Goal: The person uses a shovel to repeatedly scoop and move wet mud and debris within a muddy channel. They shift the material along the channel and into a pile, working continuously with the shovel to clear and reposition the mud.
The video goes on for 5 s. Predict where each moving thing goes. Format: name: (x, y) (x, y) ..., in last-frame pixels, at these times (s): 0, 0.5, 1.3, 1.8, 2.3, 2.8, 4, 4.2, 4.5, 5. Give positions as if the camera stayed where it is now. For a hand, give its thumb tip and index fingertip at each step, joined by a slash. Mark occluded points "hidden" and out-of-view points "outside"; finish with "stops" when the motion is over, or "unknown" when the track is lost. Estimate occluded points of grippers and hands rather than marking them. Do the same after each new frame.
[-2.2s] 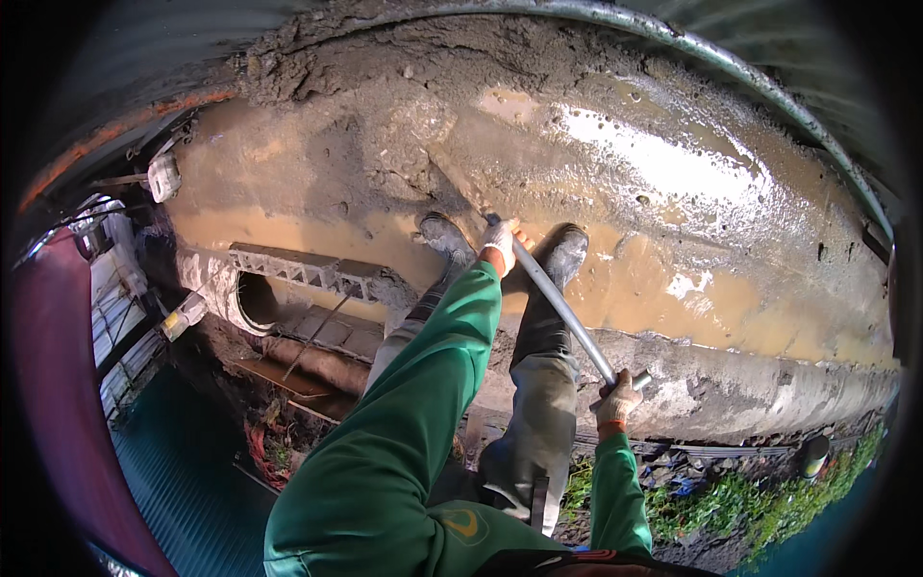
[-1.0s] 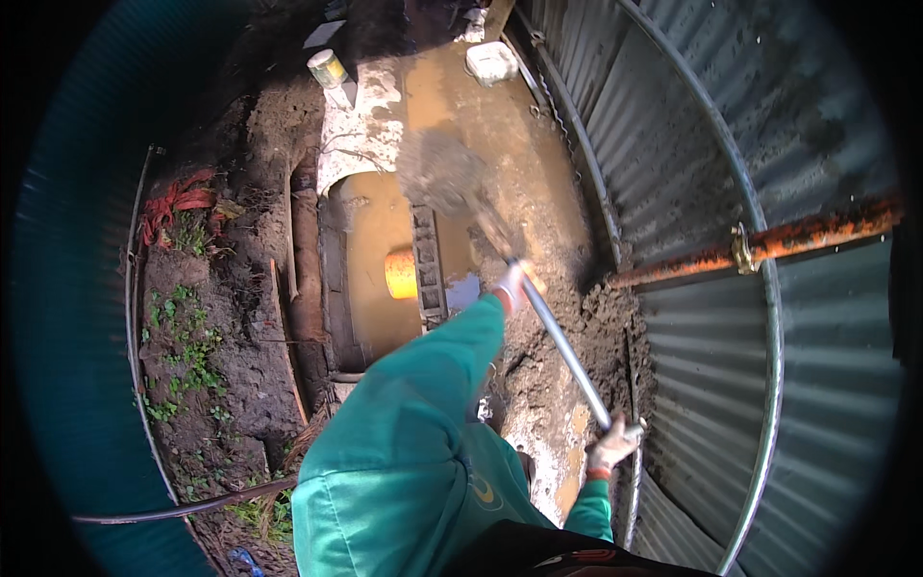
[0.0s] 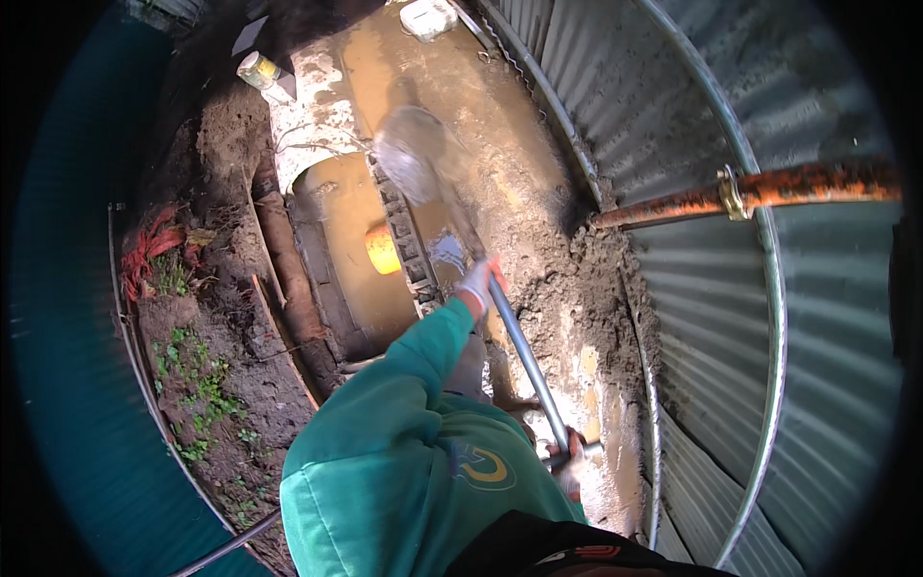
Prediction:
muddy shovel with gray metal T-handle: (483, 264) (590, 444) (600, 504) (600, 492) (603, 498) (615, 477) (605, 458) (596, 459) (580, 465) (589, 485)
left hand: (497, 256)/(494, 265) (595, 434)/(589, 440) (591, 498)/(587, 499) (583, 489)/(576, 490) (583, 493)/(577, 494) (603, 449)/(599, 452) (602, 455)/(597, 455) (591, 437)/(582, 438) (572, 451)/(568, 453) (592, 490)/(590, 492)
right hand: (578, 435)/(570, 430) (564, 569)/(563, 567) outside/(536, 571) (555, 540)/(556, 535) (574, 549)/(582, 536) (566, 563)/(578, 553) (595, 546)/(588, 546) (560, 536)/(564, 535) (535, 550)/(533, 549) (590, 571)/(587, 570)

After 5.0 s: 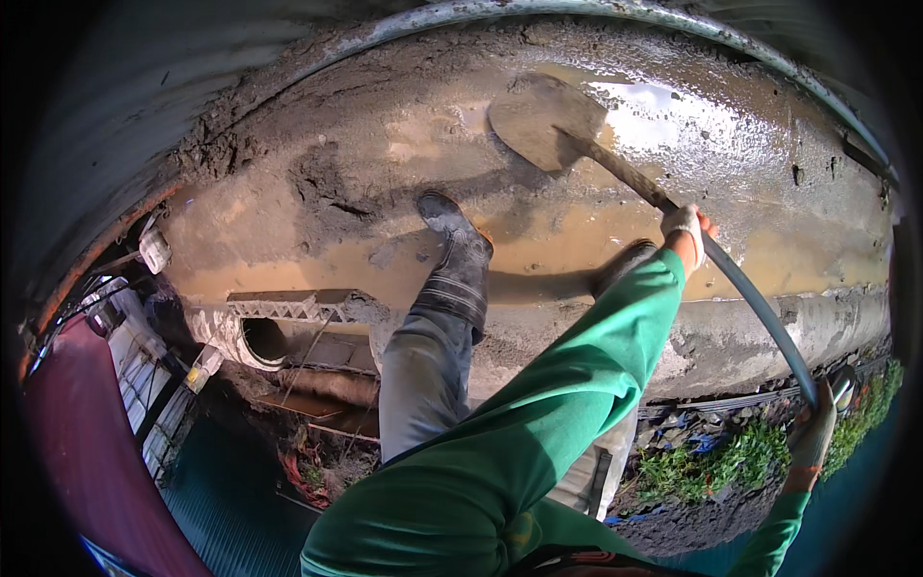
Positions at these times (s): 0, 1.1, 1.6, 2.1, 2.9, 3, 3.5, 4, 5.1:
muddy shovel with gray metal T-handle: (665, 206) (487, 238) (700, 202) (555, 176) (620, 243) (670, 250) (698, 175) (519, 194) (499, 114)
left hand: (690, 200)/(689, 209) (496, 225)/(489, 245) (728, 209)/(726, 215) (590, 168)/(585, 177) (634, 242)/(628, 245) (689, 256)/(684, 258) (716, 179)/(718, 188) (546, 189)/(534, 208) (527, 92)/(528, 106)
right hand: (828, 375)/(821, 380) (630, 438)/(641, 420) (826, 399)/(816, 399) (735, 369)/(729, 380) (701, 438)/(706, 424) (741, 443)/(734, 437) (827, 386)/(812, 392) (665, 443)/(677, 430) (766, 249)/(758, 267)

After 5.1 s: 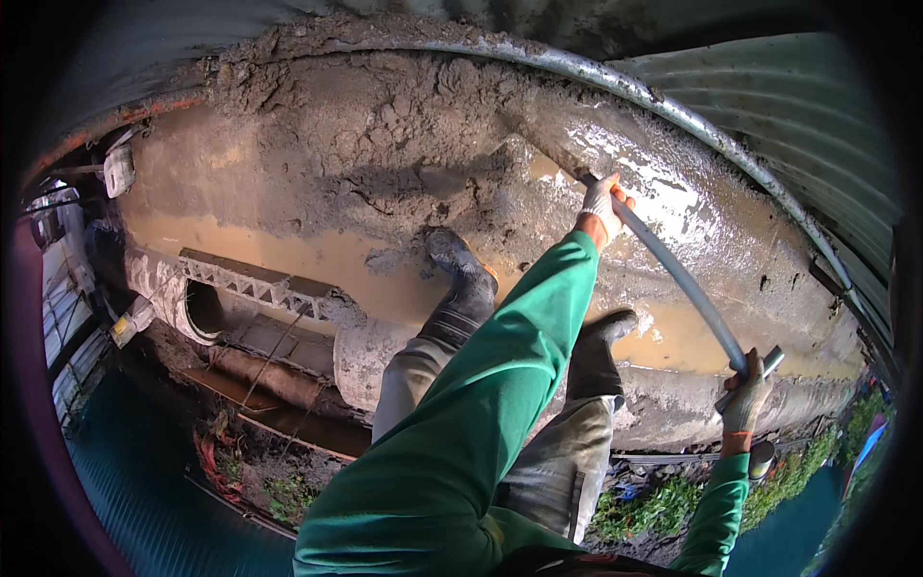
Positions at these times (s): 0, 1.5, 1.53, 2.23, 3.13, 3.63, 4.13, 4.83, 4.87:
muddy shovel with gray metal T-handle: (590, 179) (602, 263) (596, 245) (644, 318) (497, 241) (488, 249) (546, 343) (599, 377) (579, 366)
left hand: (613, 167)/(609, 180) (604, 256)/(598, 266) (599, 248)/(592, 258) (655, 319)/(649, 322) (523, 235)/(522, 243) (508, 236)/(502, 250) (571, 340)/(566, 351) (641, 376)/(630, 393) (624, 362)/(613, 381)
right hand: (757, 347)/(748, 357) (648, 451)/(634, 454) (643, 447)/(629, 452) (668, 498)/(664, 492) (645, 370)/(641, 376) (612, 371)/(604, 385) (635, 484)/(627, 491) (741, 570)/(727, 574) (745, 566)/(731, 570)

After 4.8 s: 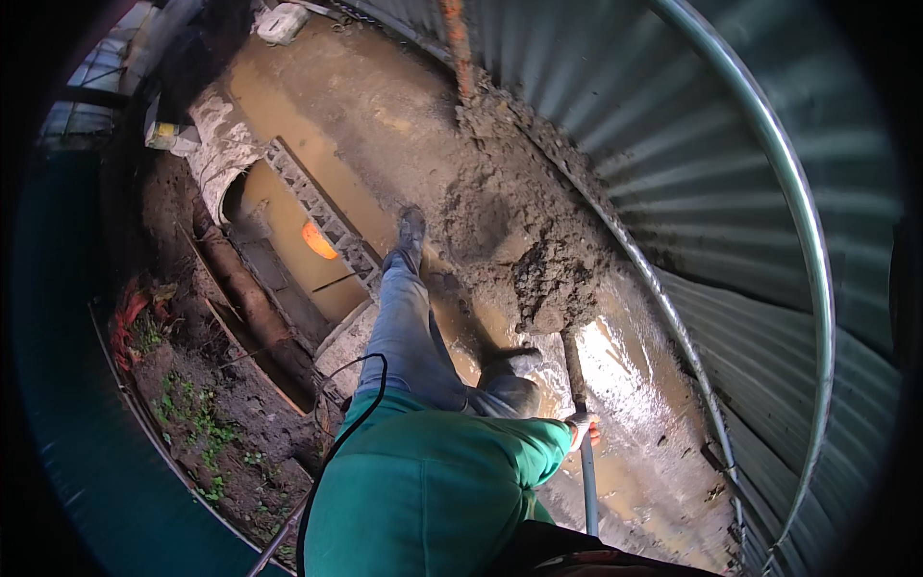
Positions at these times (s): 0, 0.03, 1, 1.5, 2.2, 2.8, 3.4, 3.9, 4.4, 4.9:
muddy shovel with gray metal T-handle: (580, 402) (576, 390) (365, 219) (473, 296) (568, 440) (499, 313) (490, 342) (575, 420) (253, 188) (344, 241)
left hand: (598, 414)/(589, 420) (596, 399)/(587, 406) (398, 200)/(393, 209) (497, 296)/(491, 303) (581, 448)/(577, 451) (512, 321)/(508, 324) (505, 350)/(501, 353) (590, 428)/(585, 433) (283, 178)/(288, 183) (384, 226)/(383, 234)
right hand: (644, 559)/(632, 563) (650, 548)/(638, 553) (581, 281)/(602, 288) (580, 459)/(568, 462) (607, 556)/(597, 561) (545, 442)/(539, 448) (524, 466)/(521, 471) (610, 574)/(602, 576) (471, 259)/(472, 271) (543, 323)/(564, 316)

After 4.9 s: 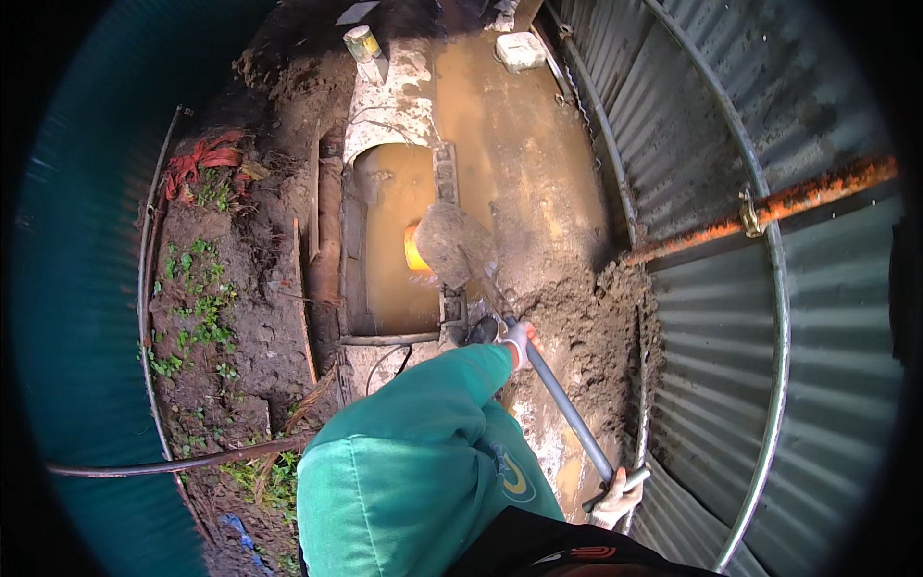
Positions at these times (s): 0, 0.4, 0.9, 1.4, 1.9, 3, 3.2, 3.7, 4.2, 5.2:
muddy shovel with gray metal T-handle: (512, 323) (528, 415) (532, 526) (518, 469) (507, 349) (525, 515) (545, 516) (413, 205) (489, 320) (546, 461)
left hand: (529, 323)/(527, 330) (536, 417)/(535, 422) (535, 537)/(531, 538) (524, 480)/(521, 482) (507, 357)/(503, 359) (526, 529)/(522, 532) (548, 530)/(543, 532) (449, 201)/(452, 210) (518, 325)/(514, 330) (538, 454)/(532, 457)
right hand: (621, 467)/(625, 467) (562, 555)/(554, 552) outside (525, 572)/(519, 576) (498, 458)/(489, 460) outside outside (555, 419)/(546, 418) (585, 503)/(587, 499) (508, 574)/(498, 568)

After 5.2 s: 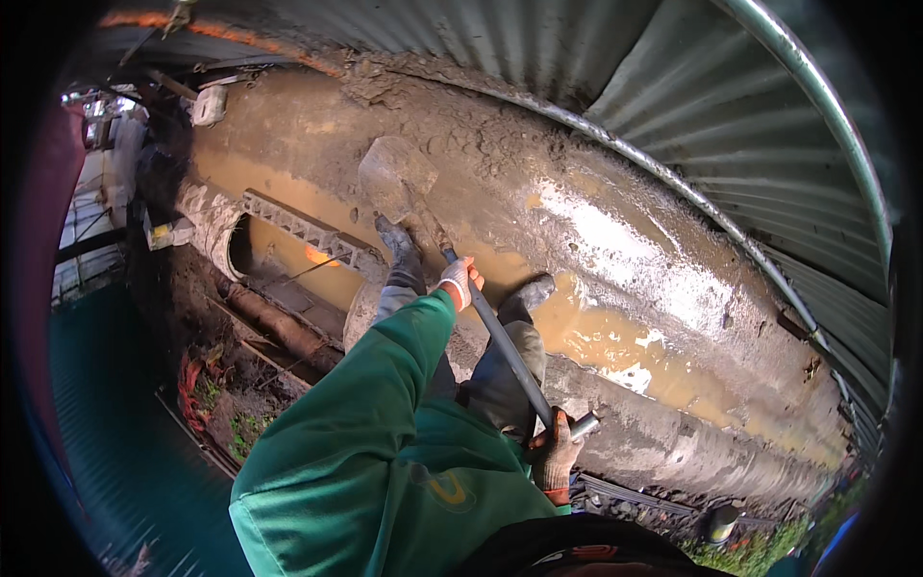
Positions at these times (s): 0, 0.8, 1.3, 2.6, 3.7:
muddy shovel with gray metal T-handle: (450, 257) (508, 197) (485, 221) (419, 225) (372, 251)
left hand: (473, 256)/(470, 266) (530, 201)/(528, 206) (499, 224)/(496, 228) (438, 218)/(440, 224) (410, 240)/(411, 246)
right hand: (565, 414)/(554, 414) (627, 313)/(617, 317) (554, 332)/(546, 339) (620, 316)/(623, 328) (545, 405)/(536, 403)

